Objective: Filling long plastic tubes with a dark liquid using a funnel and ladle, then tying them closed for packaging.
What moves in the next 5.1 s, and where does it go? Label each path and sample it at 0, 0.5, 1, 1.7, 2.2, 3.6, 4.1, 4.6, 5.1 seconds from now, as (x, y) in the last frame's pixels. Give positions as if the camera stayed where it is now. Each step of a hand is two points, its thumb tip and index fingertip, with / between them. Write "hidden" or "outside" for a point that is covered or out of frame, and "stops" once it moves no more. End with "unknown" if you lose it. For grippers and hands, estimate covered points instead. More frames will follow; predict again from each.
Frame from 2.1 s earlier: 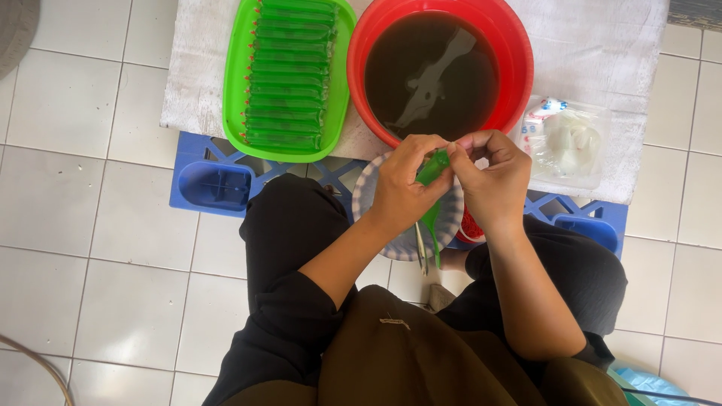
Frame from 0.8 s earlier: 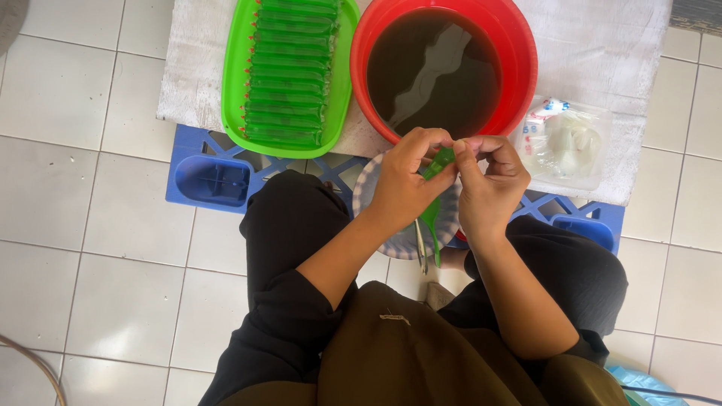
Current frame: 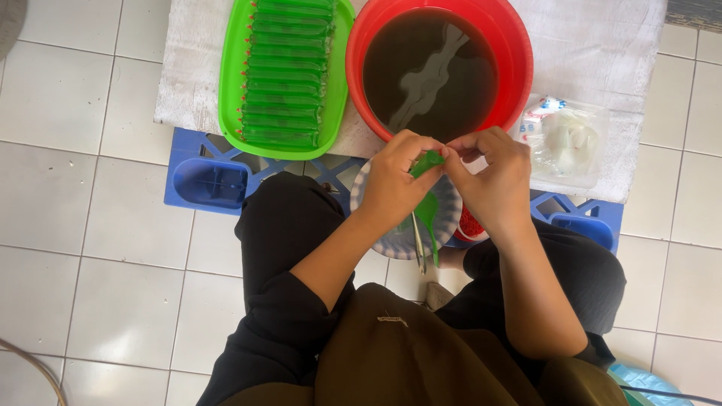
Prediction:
green filled plastic tube with red tie: (425, 166) (429, 180) (390, 153) (383, 158) (275, 130) (274, 127) (278, 134) stops
left hand: (447, 163)/(442, 148) (444, 161)/(445, 153) (363, 108)/(353, 102) (391, 163)/(405, 148) (274, 138)/(283, 130) (311, 128)/(310, 104) (447, 183)/(453, 162) (439, 201)/(447, 187) (444, 194)/(448, 187)
right hand: (444, 148)/(450, 153) (457, 149)/(452, 155) (402, 203)/(419, 166) (400, 188)/(409, 161) (421, 145)/(428, 129) (485, 115)/(490, 105) (600, 101)/(604, 90) (536, 170)/(549, 165) (576, 130)/(577, 127)

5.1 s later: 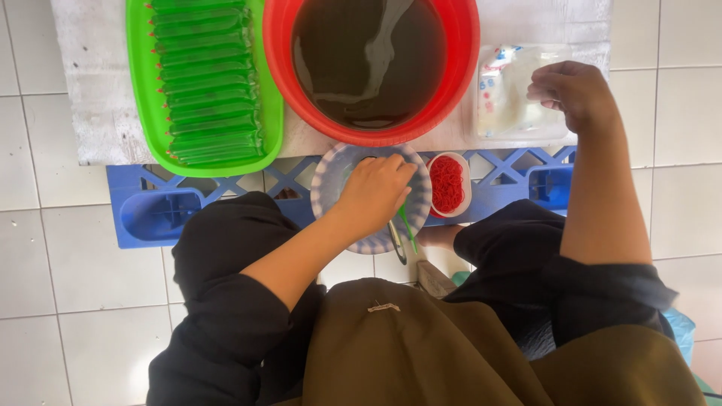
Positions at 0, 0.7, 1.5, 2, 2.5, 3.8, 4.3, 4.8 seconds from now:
clear plastic tube: (530, 104) (406, 162) (353, 119) (353, 119) (356, 119) (368, 165) (368, 168) (377, 156)
green plastic funnel: (339, 219) (339, 219) (339, 219) (358, 221) (446, 93) (430, 141) (427, 152) (418, 125)
left hand: (404, 187)/(406, 178) (397, 165)/(398, 162) (360, 118)/(362, 112) (369, 117)/(360, 113) (366, 118)/(363, 113) (393, 148)/(381, 151) (394, 148)/(380, 155) (400, 153)/(397, 142)
right hand: (535, 86)/(537, 80) (410, 156)/(403, 121) (379, 157)/(376, 156) (371, 194)/(371, 197) (482, 88)/(484, 94) (458, 110)/(461, 101) (457, 111)/(456, 99) (445, 108)/(449, 108)

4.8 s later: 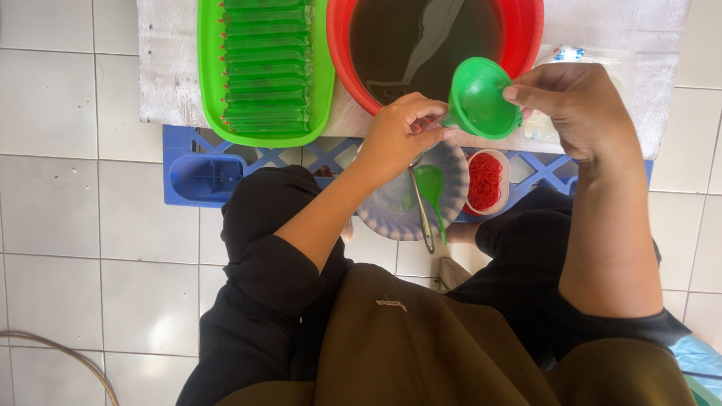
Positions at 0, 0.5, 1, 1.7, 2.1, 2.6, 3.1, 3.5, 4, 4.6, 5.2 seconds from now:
clear plastic tube: (429, 133) (426, 130) (421, 127) (397, 92) (386, 70) (392, 50) (376, 33) (369, 28) (366, 22) (375, 19) (366, 12)
green plastic funnel: (483, 99) (470, 97) (462, 94) (414, 28) outside outside outside outside outside outside outside
green plastic ladle: (430, 189) (430, 189) (430, 189) (429, 183) (431, 191) (445, 89) (417, 89) (435, 56) (458, 12) (427, 101) hidden
left hand: (453, 132)/(451, 122) (452, 128)/(452, 116) (447, 122)/(445, 114) (407, 69)/(407, 63) (387, 43)/(380, 30) (393, 23)/(382, 4) (363, 11)/outside (357, 9)/outside (355, 4)/outside (366, 3)/outside outside
right hand: (505, 92)/(509, 92) (501, 91)/(506, 84) (491, 90)/(497, 83) (438, 203)/(439, 213) (451, 196)/(454, 197) (468, 121)/(462, 110) (440, 108)/(442, 100) (417, 51)/(418, 58) (479, 45)/(484, 42) (451, 124)/(452, 118) (443, 51)/(446, 54)

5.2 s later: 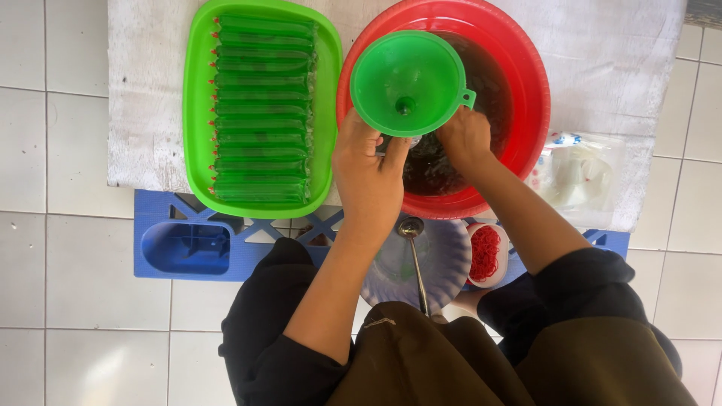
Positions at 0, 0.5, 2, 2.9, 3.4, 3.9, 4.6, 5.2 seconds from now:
green plastic ladle: hidden hidden hidden (422, 181) (482, 125) (459, 148) (424, 181) (472, 117)
left hand: (409, 123)/(400, 107) (412, 122)/(406, 118) (413, 122)/(408, 118) (417, 124)/(413, 117) (415, 128)/(407, 110) (412, 124)/(404, 107) (417, 124)/(410, 106) (414, 124)/(410, 110)
right hand: (448, 122)/(452, 125) (451, 121)/(451, 127) (471, 88)/(476, 96) (442, 199)/(449, 191) (493, 149)/(508, 144) (453, 109)/(456, 117) (435, 195)/(447, 192) (475, 132)/(488, 129)

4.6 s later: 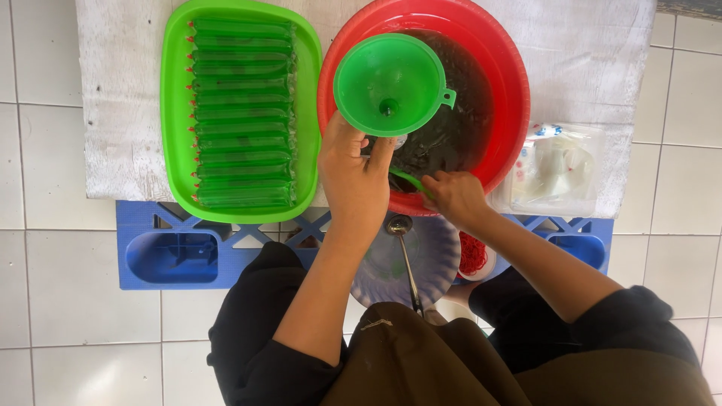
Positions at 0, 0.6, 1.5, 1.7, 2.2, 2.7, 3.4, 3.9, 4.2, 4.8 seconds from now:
clear plastic tube: (400, 141) (397, 140) (400, 142) (402, 142) (399, 144) (396, 146) (403, 153) (403, 163) (401, 176) (410, 187)
green plastic funnel: (389, 86) (388, 85) (393, 87) (394, 87) (391, 88) (387, 91) (392, 90) (395, 97) (381, 106) (398, 117)
green plastic ladle: (408, 179) (453, 113) (438, 168) (411, 181) hidden hidden (417, 149) (399, 165) (432, 135) (424, 160)
left hand: (392, 124)/(385, 106) (390, 124)/(385, 110) (394, 124)/(389, 118) (396, 124)/(391, 118) (395, 122)/(388, 121) (389, 125)/(383, 113) (400, 130)/(388, 111) (400, 142)/(394, 137) (398, 148)/(392, 131) (411, 160)/(405, 145)
right hand: (419, 192)/(432, 188) (457, 128)/(469, 124) (444, 191)/(455, 188) (411, 196)/(426, 191) (392, 143)/(399, 148) (431, 94)/(435, 102) (428, 173)/(434, 167) (419, 176)/(433, 183) (455, 157)/(473, 153) (453, 166)/(456, 166)

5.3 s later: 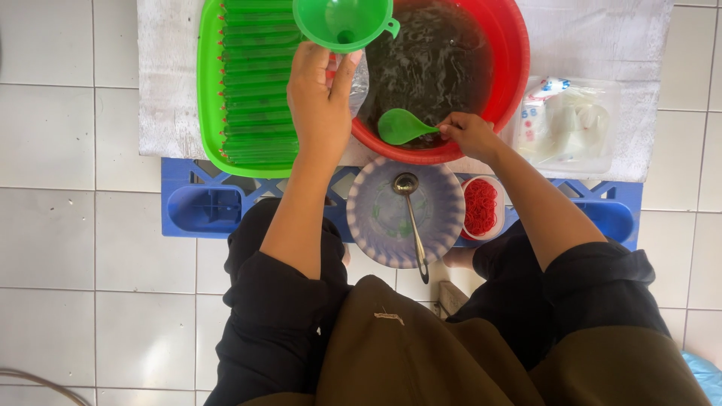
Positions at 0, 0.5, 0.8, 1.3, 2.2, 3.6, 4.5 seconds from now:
clear plastic tube: (359, 86) (369, 93) (389, 99) (408, 102) (398, 107) (361, 90) (398, 104)
green plastic funnel: (343, 15) (359, 15) (397, 32) (430, 50) (424, 41) (363, 23) (412, 35)
green plastic ladle: (405, 127) (430, 69) (484, 11) (473, 23) (450, 32) (400, 124) (499, 1)
left hand: (353, 52)/(351, 53) (370, 58)/(364, 63) (398, 73)/(392, 67) (421, 85)/(418, 76) (409, 78)/(410, 70) (358, 54)/(355, 65) (404, 76)/(404, 70)
right hand: (442, 123)/(441, 134) (484, 81)/(477, 89) (549, 37)/(540, 50) (558, 42)/(549, 59) (528, 54)/(533, 56) (438, 123)/(434, 128) (572, 22)/(559, 31)

